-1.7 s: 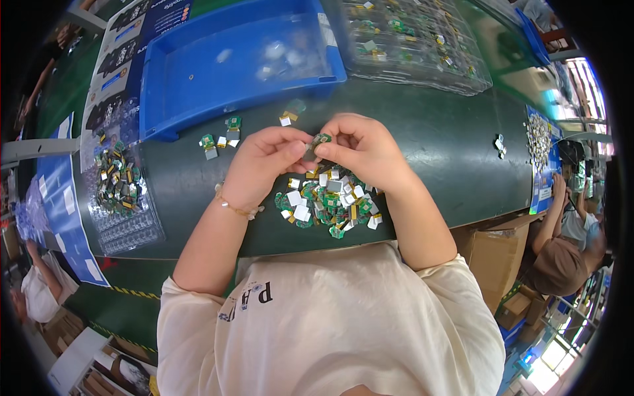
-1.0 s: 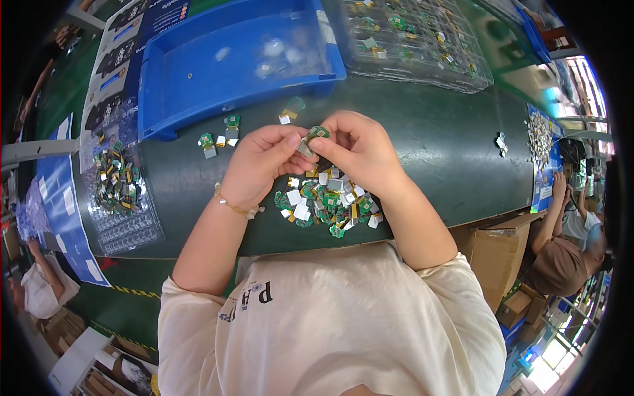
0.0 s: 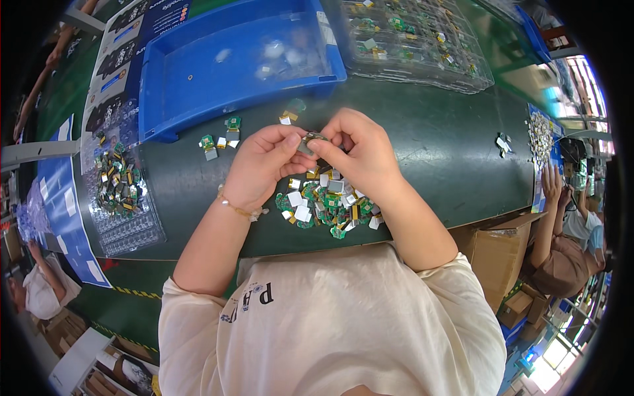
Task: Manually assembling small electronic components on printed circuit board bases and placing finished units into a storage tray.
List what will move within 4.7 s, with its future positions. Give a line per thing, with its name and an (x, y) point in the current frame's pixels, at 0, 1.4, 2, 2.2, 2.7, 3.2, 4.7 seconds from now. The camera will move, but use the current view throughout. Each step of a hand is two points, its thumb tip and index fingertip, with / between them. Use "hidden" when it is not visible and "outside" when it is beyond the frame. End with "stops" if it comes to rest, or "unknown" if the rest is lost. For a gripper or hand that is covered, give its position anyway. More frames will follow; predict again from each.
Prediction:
small green circuit board with ribbon and square tab: (311, 142) (299, 119) (313, 139) (303, 128) (276, 116) (282, 124) (258, 123)
small green circuit board with ribbon and square tab: (292, 111) (292, 111) (292, 111) (292, 111) (292, 111) (292, 111) (305, 132)
left hand: (290, 134)/(304, 135) (288, 134)/(298, 123) (304, 157)/(303, 131) (298, 148)/(297, 123) (263, 126)/(269, 113) (275, 129)/(275, 134) (292, 161)/(302, 171)
right hand: (313, 148)/(332, 142) (319, 137)/(318, 121) (324, 138)/(328, 133) (319, 148)/(323, 144) (345, 143)/(344, 137) (327, 152)/(329, 144) (324, 157)/(333, 150)

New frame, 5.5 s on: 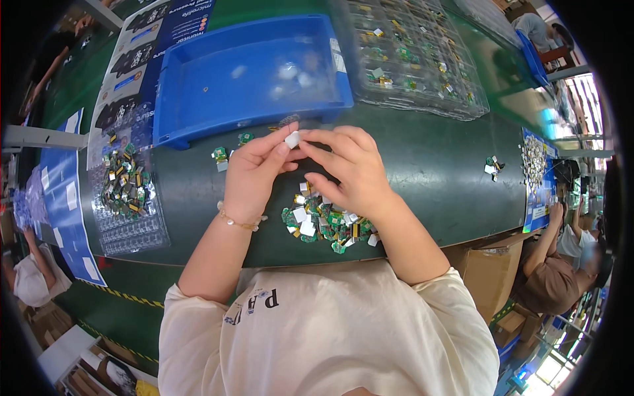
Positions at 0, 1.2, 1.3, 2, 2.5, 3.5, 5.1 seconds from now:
small green circuit board with ribbon and square tab: (291, 133) (287, 130) (289, 131) (320, 158) (319, 164) (324, 162) (323, 159)
left hand: (285, 145)/(292, 126) (280, 139)/(283, 123) (282, 140)/(285, 125) (305, 169)/(314, 151) (307, 165)/(312, 153) (304, 158)/(318, 157) (311, 172)/(311, 163)
right hand: (313, 178)/(308, 149) (322, 150)/(315, 111) (323, 146)/(319, 106) (330, 155)/(317, 151) (324, 171)/(327, 166) (322, 166)/(331, 165) (321, 170)/(331, 161)

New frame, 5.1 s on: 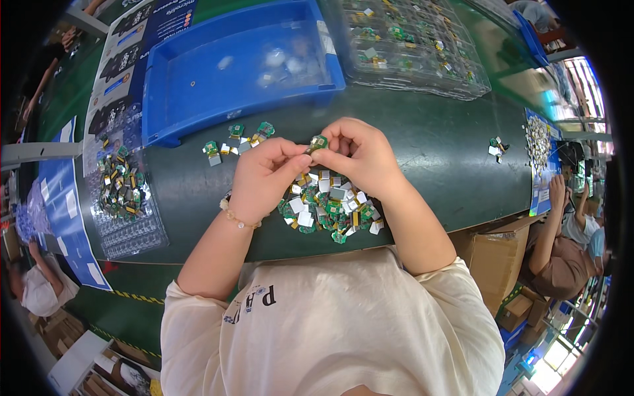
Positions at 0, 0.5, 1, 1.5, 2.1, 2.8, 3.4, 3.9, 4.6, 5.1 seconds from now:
small green circuit board with ribbon and square tab: (316, 146) (309, 136) (309, 140) (301, 134) (275, 130) (267, 131) stops
small green circuit board with ribbon and square tab: hidden hidden hidden hidden hidden hidden (306, 179) (304, 154) (280, 126) (309, 140)
left hand: (305, 160)/(305, 151) (298, 147)/(307, 139) (302, 156)/(306, 140) (296, 147)/(300, 132) (273, 140)/(270, 135) (259, 129)/(257, 124) (244, 121)/(239, 143) (295, 154)/(313, 162) (286, 140)/(285, 124) (304, 165)/(307, 149)
right hand: (315, 157)/(325, 147) (320, 147)/(329, 135) (324, 146)/(330, 140) (322, 163)/(327, 160) (341, 147)/(346, 143) (308, 186)/(310, 168) (312, 192)/(314, 181) (317, 162)/(320, 160) (328, 120)/(324, 78) (330, 148)/(310, 129)

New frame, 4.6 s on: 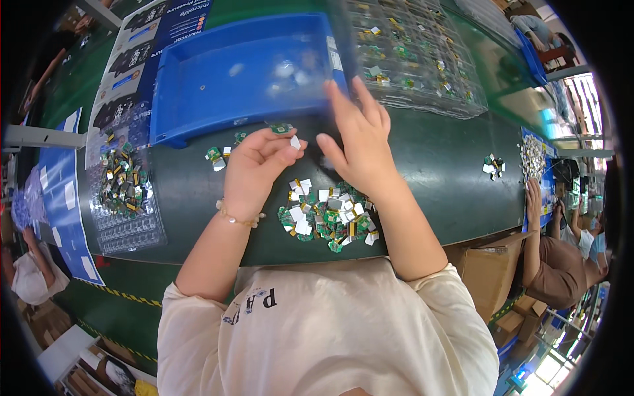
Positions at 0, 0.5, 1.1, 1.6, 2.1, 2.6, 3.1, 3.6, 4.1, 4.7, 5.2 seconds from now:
small green circuit board with ribbon and square tab: (287, 135) (315, 150) (322, 161) (321, 159) (323, 163) (322, 160) (322, 157) (322, 158) (321, 158) (321, 157) (320, 150)
left hand: (293, 149)/(292, 133) (308, 174)/(312, 159) (311, 181)/(320, 167) (307, 166)/(313, 147) (306, 164)/(313, 161) (303, 160)/(313, 160) (302, 157)/(315, 155) (301, 155)/(316, 153) unknown
right hand: (334, 132)/(334, 92) (334, 159)/(317, 140) (330, 159)/(317, 145) (324, 165)/(329, 159) (320, 169)/(326, 167) (321, 165)/(323, 165) (319, 163)/(326, 161) (319, 164)/(334, 162) (320, 164)/(337, 163) (318, 161)/(341, 163) (317, 165)/(320, 137)

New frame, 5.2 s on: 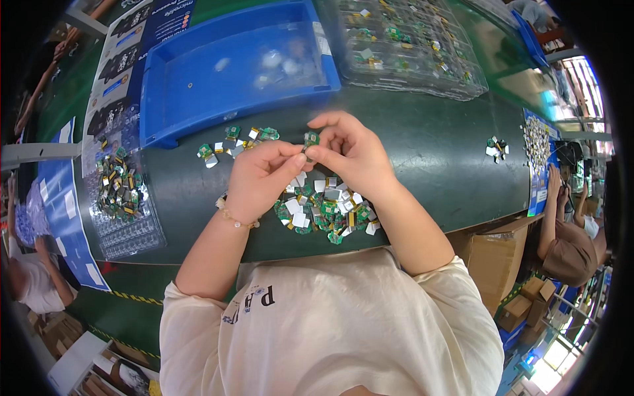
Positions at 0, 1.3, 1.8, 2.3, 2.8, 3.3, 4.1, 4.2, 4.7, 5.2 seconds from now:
small green circuit board with ribbon and square tab: (311, 141) (284, 120) (271, 129) (246, 131) (255, 133) stops
small green circuit board with ribbon and square tab: hidden hidden hidden hidden (296, 187) (304, 154) (302, 144) (302, 145) (301, 148) (297, 148)
left hand: (299, 160)/(305, 155) (276, 133)/(284, 121) (266, 133)/(266, 135) (244, 126)/(237, 127) (243, 128)/(245, 133) (297, 160)/(296, 152) (294, 149)/(299, 142) (293, 152)/(299, 147) (296, 150)/(308, 141) (288, 149)/(302, 139)
right hand: (309, 157)/(311, 127) (321, 156)/(326, 152) (334, 153)/(342, 144) (306, 192)/(300, 174) (305, 183)/(305, 177) (309, 162)/(307, 147) (315, 149)/(310, 136) (316, 149)/(309, 136) (315, 150)/(306, 138) (309, 160)/(306, 146)

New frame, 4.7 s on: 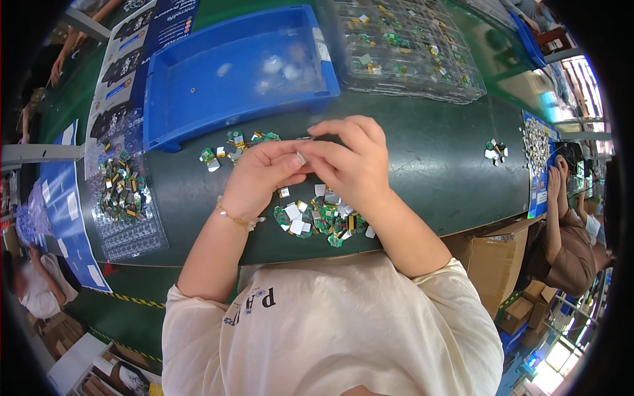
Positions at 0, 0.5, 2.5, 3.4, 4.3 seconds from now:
small green circuit board with ribbon and square tab: (301, 152) (297, 152) (298, 142) (309, 155) (316, 165)
left hand: (297, 154)/(309, 146) (289, 153)/(303, 143) (290, 154)/(297, 143) (302, 172)/(307, 155) (302, 168)/(306, 153)
right hand: (315, 154)/(306, 142) (310, 164)/(306, 151) (307, 162)/(308, 152) (329, 118)/(314, 106) (319, 172)/(322, 167)

